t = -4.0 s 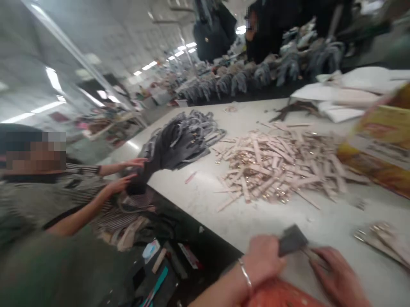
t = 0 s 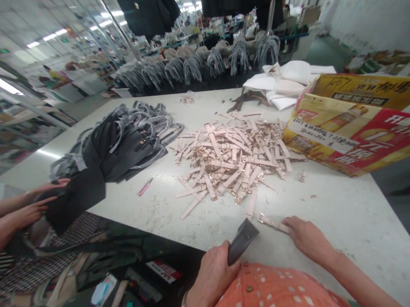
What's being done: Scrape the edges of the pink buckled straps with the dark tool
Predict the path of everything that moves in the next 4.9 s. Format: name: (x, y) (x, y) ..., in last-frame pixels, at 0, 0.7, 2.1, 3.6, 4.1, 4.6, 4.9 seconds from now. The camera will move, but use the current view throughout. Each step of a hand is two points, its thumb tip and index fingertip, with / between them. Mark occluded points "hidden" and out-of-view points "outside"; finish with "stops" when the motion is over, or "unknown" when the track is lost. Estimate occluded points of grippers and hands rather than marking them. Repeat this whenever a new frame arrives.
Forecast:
dark handheld scraping tool: (242, 240) (257, 236) (262, 232) (250, 238) (251, 238) (254, 233) (253, 234)
pink buckled strap: (281, 227) (285, 236) (284, 233) (281, 234) (284, 234) stops
left hand: (237, 260)/(232, 259) (250, 251)/(245, 246) (256, 250)/(250, 242) (243, 255)/(238, 249) (244, 256)/(239, 249) (248, 248)/(242, 241) (247, 248)/(241, 242)
right hand: (290, 233)/(281, 228) (276, 234)/(272, 226) (279, 231)/(278, 218) (273, 233)/(270, 232) (272, 227)/(271, 230) (269, 225)/(270, 229) (274, 228)/(270, 224)

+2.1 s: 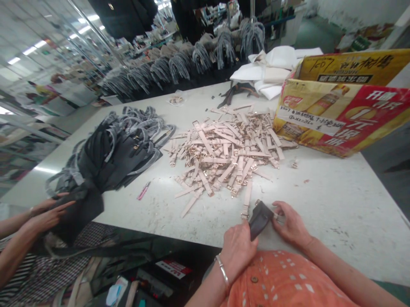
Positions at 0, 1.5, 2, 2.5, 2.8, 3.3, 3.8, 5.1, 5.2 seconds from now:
dark handheld scraping tool: (258, 221) (247, 227) (247, 227) (250, 222) (250, 224) (252, 221) (252, 223) (229, 234) (225, 234)
pink buckled strap: (279, 219) (275, 220) (279, 220) (279, 218) (280, 220) (280, 221) (280, 222) (303, 196) (305, 196)
left hand: (253, 238)/(247, 231) (241, 244)/(237, 239) (242, 245)/(238, 239) (244, 237)/(240, 231) (243, 238)/(239, 233) (244, 234)/(240, 229) (244, 237)/(240, 232) (224, 250)/(220, 251) (221, 251)/(217, 250)
right hand: (275, 218)/(273, 205) (269, 220)/(267, 220) (268, 215)/(268, 218) (264, 213)/(266, 217) (269, 215)/(265, 213) (272, 221)/(268, 212) (274, 223)/(268, 213) (289, 199)/(283, 190) (272, 203)/(263, 195)

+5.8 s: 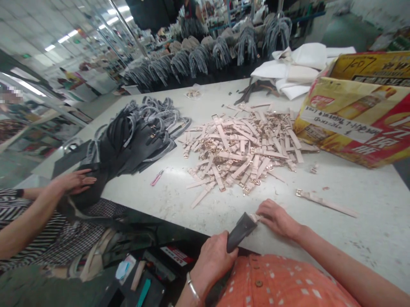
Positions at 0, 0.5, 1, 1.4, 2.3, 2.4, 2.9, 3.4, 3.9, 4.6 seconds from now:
dark handheld scraping tool: (240, 232) (243, 230) (243, 230) (243, 231) (248, 229) (249, 229) (257, 233) (262, 231) (259, 233) (248, 228)
pink buckled strap: (264, 219) (267, 219) (269, 214) (270, 214) (275, 220) (276, 223) (283, 225) (285, 223) stops
left hand: (233, 249)/(230, 247) (236, 246)/(233, 243) (236, 246)/(232, 244) (236, 247)/(232, 245) (240, 245)/(236, 242) (241, 245)/(236, 242) (247, 250)/(245, 241) (253, 252)/(249, 236) (249, 254)/(246, 235) (241, 244)/(236, 240)
right hand: (260, 219)/(258, 219) (262, 221)/(258, 219) (259, 221)/(262, 224) (265, 217)/(261, 214) (272, 222)/(271, 220) (270, 223)/(271, 222) (276, 226)/(265, 215) (276, 224)/(268, 206) stops

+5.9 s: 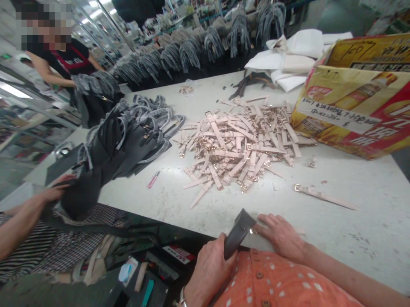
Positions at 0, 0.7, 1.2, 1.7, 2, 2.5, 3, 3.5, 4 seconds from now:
dark handheld scraping tool: (238, 234) (241, 239) (249, 228) (239, 231) (238, 236) (231, 238) (239, 238) (241, 237) (254, 234)
pink buckled strap: (274, 230) (273, 228) (286, 214) (330, 210) stops
pink buckled strap: hidden hidden (252, 173) (252, 173) (250, 176) (266, 204) (272, 223) (274, 223) (278, 226)
left hand: (231, 253)/(228, 250) (237, 257)/(231, 253) (244, 244)/(239, 243) (234, 251)/(230, 245) (235, 257)/(230, 252) (227, 260)/(225, 255) (235, 256)/(230, 254) (236, 256)/(231, 253) (247, 253)/(242, 246)
right hand: (269, 232)/(252, 224) (271, 231)/(266, 224) (286, 216)/(282, 211) (284, 186)/(279, 179) (253, 173)/(251, 174) (269, 201)/(257, 199) (269, 230)/(261, 220) (274, 227)/(268, 222) (273, 226)/(267, 222)

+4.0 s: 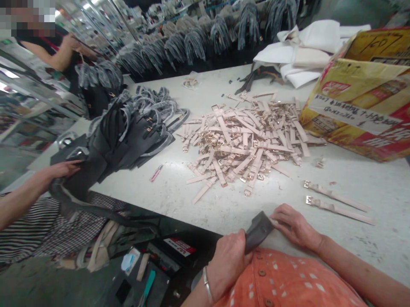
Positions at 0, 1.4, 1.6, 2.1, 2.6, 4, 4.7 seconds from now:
dark handheld scraping tool: (257, 232) (257, 228) (252, 222) (253, 223) (243, 235) (248, 226) (244, 226)
pink buckled strap: (282, 225) (282, 222) (277, 222) (279, 221) (274, 219) stops
left hand: (250, 251)/(244, 244) (251, 246)/(245, 242) (248, 239)/(240, 237) (248, 241)/(242, 239) (238, 254)/(233, 252) (243, 243)/(238, 242) (238, 243)/(233, 242)
right hand: (277, 225)/(271, 221) (274, 223)/(269, 222) (274, 223)/(269, 220) (273, 221)/(271, 221) (278, 223)/(271, 220) (271, 221)/(265, 219) (268, 221)/(261, 217)

